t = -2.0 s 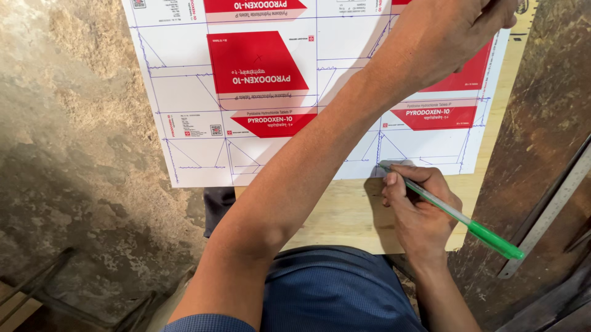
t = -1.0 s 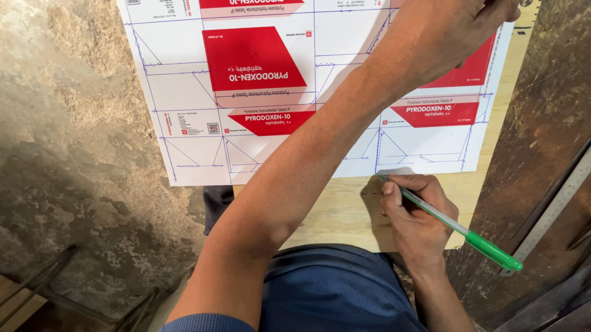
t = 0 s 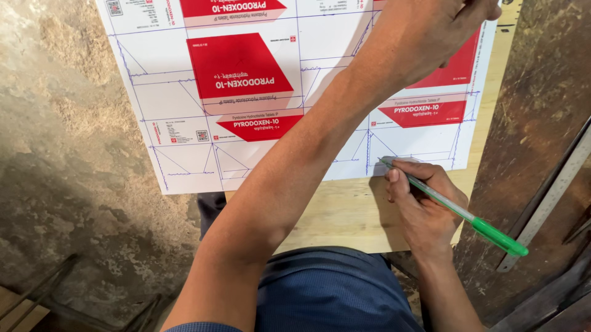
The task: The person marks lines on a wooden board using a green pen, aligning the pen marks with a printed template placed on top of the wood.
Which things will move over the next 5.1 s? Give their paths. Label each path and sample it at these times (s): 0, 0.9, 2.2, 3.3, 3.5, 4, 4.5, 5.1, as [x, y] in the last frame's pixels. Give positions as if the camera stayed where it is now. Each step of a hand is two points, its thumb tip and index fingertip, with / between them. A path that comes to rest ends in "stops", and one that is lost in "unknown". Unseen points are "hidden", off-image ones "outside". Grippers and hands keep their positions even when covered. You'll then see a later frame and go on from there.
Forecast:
green pen: [454, 207] [468, 209] [475, 213] [493, 212] [484, 207] [488, 201] [495, 204] [509, 204]
red and white printed template sheet: [297, 81] [292, 83] [288, 84] [281, 83] [282, 82] [281, 81] [276, 82] [274, 83]
left hand: outside/[484, 11] outside/[479, 9] outside/[470, 8] outside/[466, 7] outside/[469, 8] outside/[469, 5] outside/[467, 6] outside/[462, 6]
right hand: [393, 173]/[398, 165] [407, 171]/[412, 166] [412, 177]/[417, 172] [430, 173]/[436, 167] [420, 171]/[425, 162] [423, 168]/[428, 159] [434, 167]/[438, 160] [446, 166]/[450, 161]

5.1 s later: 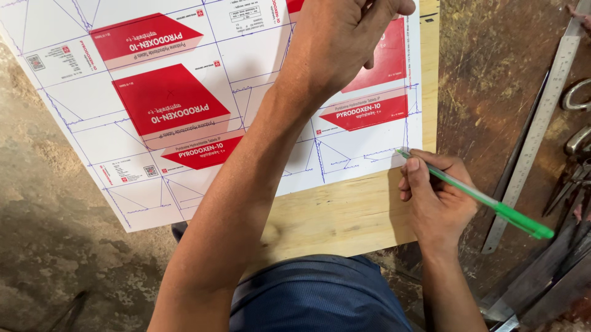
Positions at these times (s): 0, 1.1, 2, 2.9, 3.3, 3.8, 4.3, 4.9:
green pen: [475, 194] [497, 214] [368, 213] [356, 212] [367, 213] [380, 210] [384, 218] [356, 222]
red and white printed template sheet: [229, 100] hidden [283, 85] [299, 82] [295, 82] [294, 85] stops
right hand: [413, 162]/[417, 156] [446, 175]/[442, 174] [314, 192]/[319, 180] [301, 192]/[306, 184] [309, 189]/[317, 180] [326, 186]/[334, 177] [327, 189]/[334, 182] [303, 199]/[310, 188]

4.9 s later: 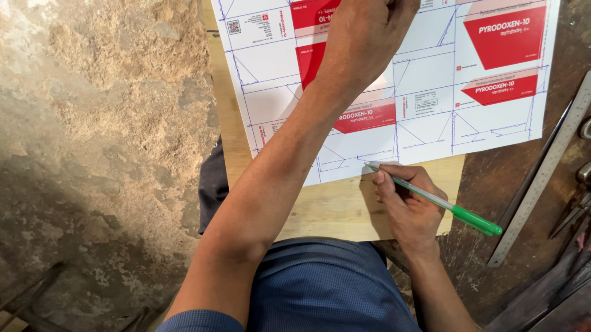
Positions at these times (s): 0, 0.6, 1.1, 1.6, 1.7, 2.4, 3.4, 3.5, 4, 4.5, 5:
green pen: [434, 198] [418, 201] [410, 199] [418, 200] [422, 199] [413, 179] [412, 181] [409, 184] [413, 188] [416, 194] [416, 200]
red and white printed template sheet: [395, 71] [397, 64] [398, 66] [397, 67] [399, 66] [423, 63] [421, 62] stops
left hand: outside/[402, 11] outside/[405, 5] outside/[409, 13] outside/[409, 11] outside/[409, 8] outside outside/[425, 0] outside outside outside outside
right hand: [381, 176]/[384, 168] [365, 183]/[369, 174] [355, 180]/[359, 172] [364, 179]/[370, 173] [366, 178]/[373, 172] [357, 150]/[361, 143] [354, 158]/[358, 150] [354, 160]/[358, 152] [356, 166]/[359, 159] [360, 171]/[362, 165] [359, 177]/[362, 171]

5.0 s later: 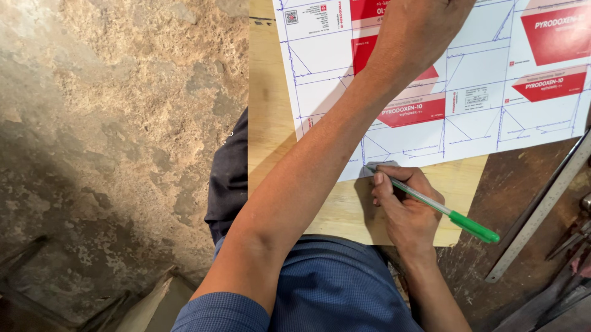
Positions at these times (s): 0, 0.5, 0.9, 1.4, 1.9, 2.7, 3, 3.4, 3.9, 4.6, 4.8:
green pen: [433, 203] [434, 210] [434, 219] [422, 231] [433, 185] [430, 185] [438, 183] [444, 184] [449, 184] [463, 185] [553, 200]
red and white printed template sheet: [447, 65] [449, 65] [444, 56] [438, 50] [441, 47] [439, 51] [442, 51] [439, 52] [439, 51] [440, 49] [425, 56]
left hand: outside/[466, 3] outside outside [344, 55]/[334, 6] [351, 165]/[341, 119] [354, 164]/[345, 120] [355, 165]/[344, 120] [353, 164]/[343, 119] [352, 164]/[342, 119] [353, 164]/[343, 118] [336, 162]/[320, 109]
right hand: [378, 177]/[380, 171] [378, 184]/[381, 180] [382, 190]/[385, 183] [374, 201]/[376, 191] [382, 163]/[384, 154] [381, 164]/[383, 154] [384, 163]/[386, 154] [391, 161]/[395, 152] [398, 158]/[401, 152] [416, 156]/[415, 153] [507, 148]/[504, 144]

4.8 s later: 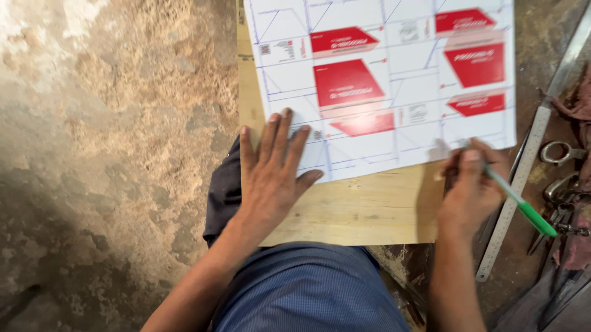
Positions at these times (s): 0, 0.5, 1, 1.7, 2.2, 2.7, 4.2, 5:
green pen: [510, 192] [518, 135] [515, 149] [516, 152] [571, 152] [388, 82] [386, 108] [399, 171]
red and white printed template sheet: [386, 78] [381, 78] [388, 81] [396, 71] [428, 98] [444, 96] [438, 87] [440, 83]
left hand: [321, 173]/[303, 127] [277, 121]/[248, 90] [268, 108]/[266, 85] [249, 101]/[245, 72] [316, 132]/[297, 96] [347, 150]/[327, 89] [345, 148]/[323, 85] [338, 136]/[322, 81]
right hand: [466, 151]/[464, 147] [503, 110]/[523, 96] [505, 119]/[515, 117] [508, 119]/[508, 121] [572, 121]/[581, 118] [348, 72]/[348, 69] [342, 98]/[344, 95] [358, 152]/[359, 143]

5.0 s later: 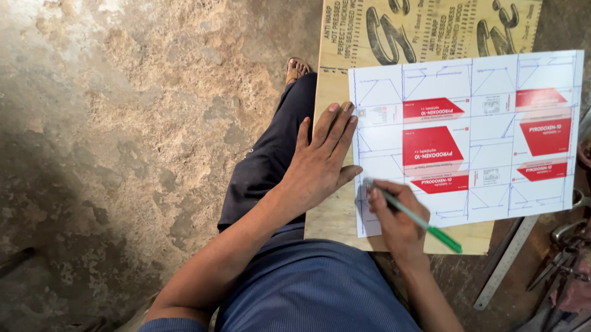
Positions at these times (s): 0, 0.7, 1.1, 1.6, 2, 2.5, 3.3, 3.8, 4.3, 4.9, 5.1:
green pen: [415, 218] [415, 237] [415, 238] [413, 206] [418, 206] [432, 210] [541, 213] [528, 230] [521, 231] [519, 233] [562, 240]
red and white printed template sheet: [468, 143] [468, 143] [466, 137] [479, 137] [473, 135] [473, 136] [358, 127] [367, 130] [374, 137] [377, 141] [429, 140]
left hand: [359, 172]/[351, 119] [359, 173]/[350, 119] [360, 172]/[345, 118] [359, 156]/[356, 116] [360, 155]/[357, 116] [364, 158]/[355, 112] [232, 133]/[234, 120] [236, 141]/[235, 117] [235, 148]/[238, 127] [239, 147]/[242, 124] [271, 159]/[277, 147]
right hand: [376, 191]/[378, 182] [370, 211]/[374, 205] [370, 211]/[374, 205] [375, 185]/[376, 177] [374, 183]/[377, 177] [392, 183]/[393, 179] [500, 179]/[496, 172] [520, 185]/[520, 171] [504, 188]/[517, 179] [508, 193]/[526, 188] [563, 193]/[581, 196]

